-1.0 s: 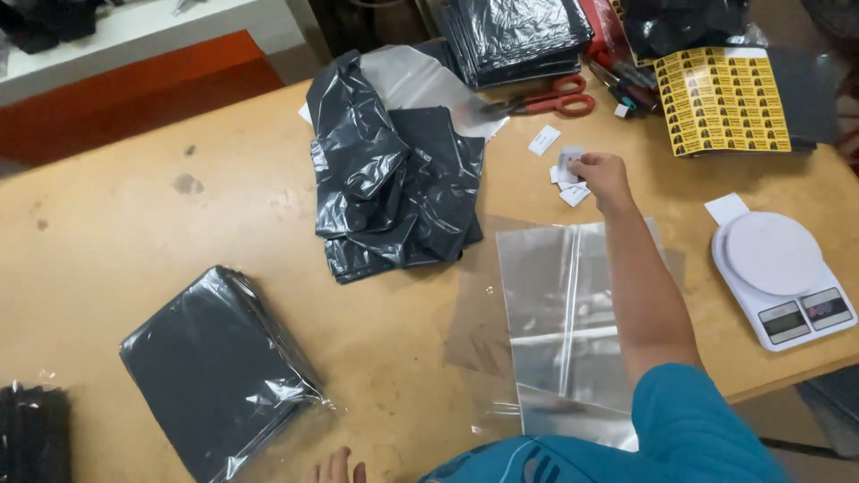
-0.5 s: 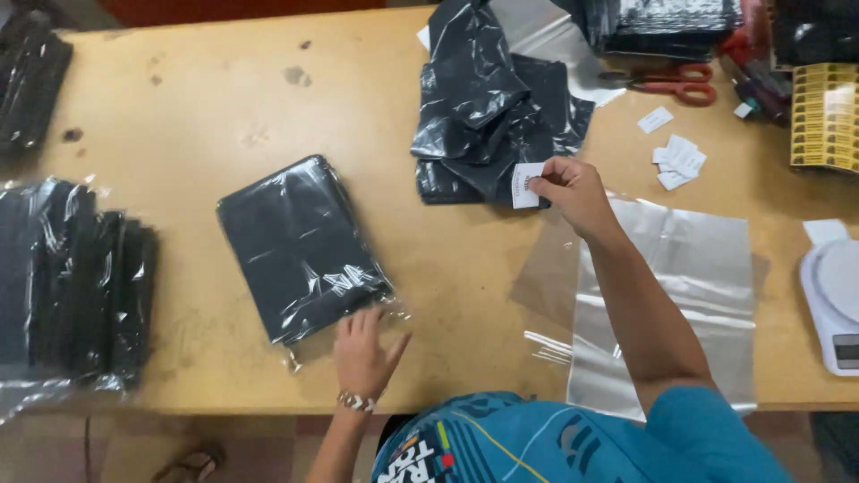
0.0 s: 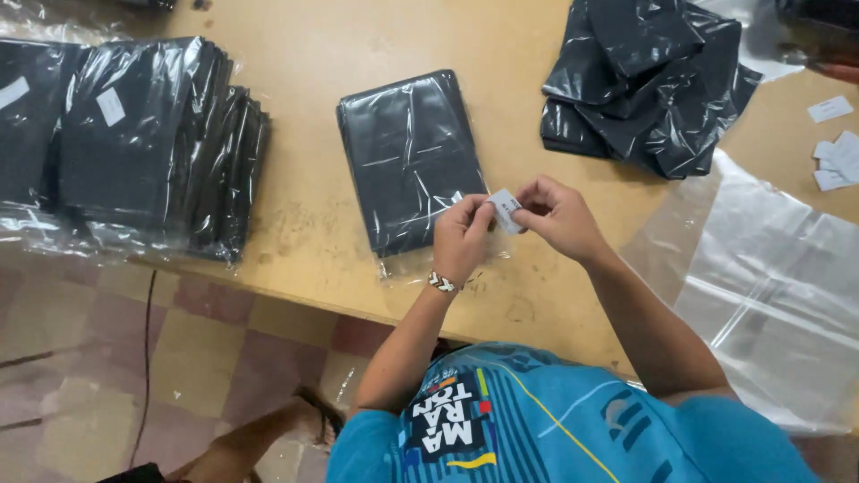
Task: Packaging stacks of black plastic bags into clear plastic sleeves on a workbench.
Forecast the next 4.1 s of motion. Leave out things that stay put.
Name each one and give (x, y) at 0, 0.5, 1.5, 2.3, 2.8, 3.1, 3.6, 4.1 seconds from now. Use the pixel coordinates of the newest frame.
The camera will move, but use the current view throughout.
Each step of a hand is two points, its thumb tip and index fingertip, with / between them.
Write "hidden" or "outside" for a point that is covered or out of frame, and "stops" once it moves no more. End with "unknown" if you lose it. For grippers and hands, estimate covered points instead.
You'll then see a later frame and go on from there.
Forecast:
small white paper label: (505, 211) (451, 305) (391, 138) (394, 144) (394, 180) (394, 195) hidden hidden
stack of black bags in a clear sleeve: (411, 162) (413, 165) (412, 166) (434, 166) (434, 205) (422, 204) (395, 220) (341, 273)
left hand: (491, 204)/(498, 204) (407, 255)/(408, 258) (401, 258)/(394, 265) (382, 199)/(350, 204) (377, 280)/(372, 271) (354, 284)/(351, 291) (295, 274)/(308, 273) (286, 244)/(281, 235)
right hand: (514, 217)/(514, 203) (463, 307)/(457, 306) (409, 178)/(421, 143) (445, 168)/(474, 164) (471, 238)/(472, 229) (453, 276)/(461, 274) (367, 244)/(304, 220) unknown

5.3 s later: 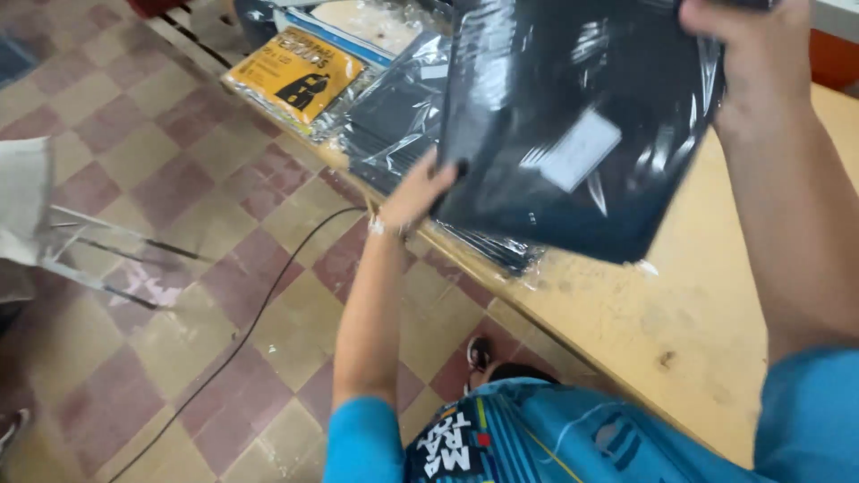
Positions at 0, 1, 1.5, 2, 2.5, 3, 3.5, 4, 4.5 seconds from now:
small white paper label: (580, 149) (522, 136) (531, 126) (533, 128) (533, 128) (533, 128) (533, 128) hidden hidden
stack of black bags in a clear sleeve: (577, 121) (525, 133) (531, 126) (530, 133) stops
left hand: (449, 165)/(448, 143) (479, 99)/(449, 133) (477, 102)/(444, 120) (597, 78)/(581, 56) (595, 78)/(575, 62) (595, 84)/(576, 66) (605, 90)/(595, 58) (612, 109)/(601, 75) (756, 157)/(767, 145)
right hand: (673, 21)/outside (605, 84)/(616, 105) (607, 69)/(605, 86) (610, 77)/(607, 92) (604, 80)/(603, 98) (630, 128)/(623, 138) (617, 311)/(610, 316) (633, 342)/(631, 344) outside

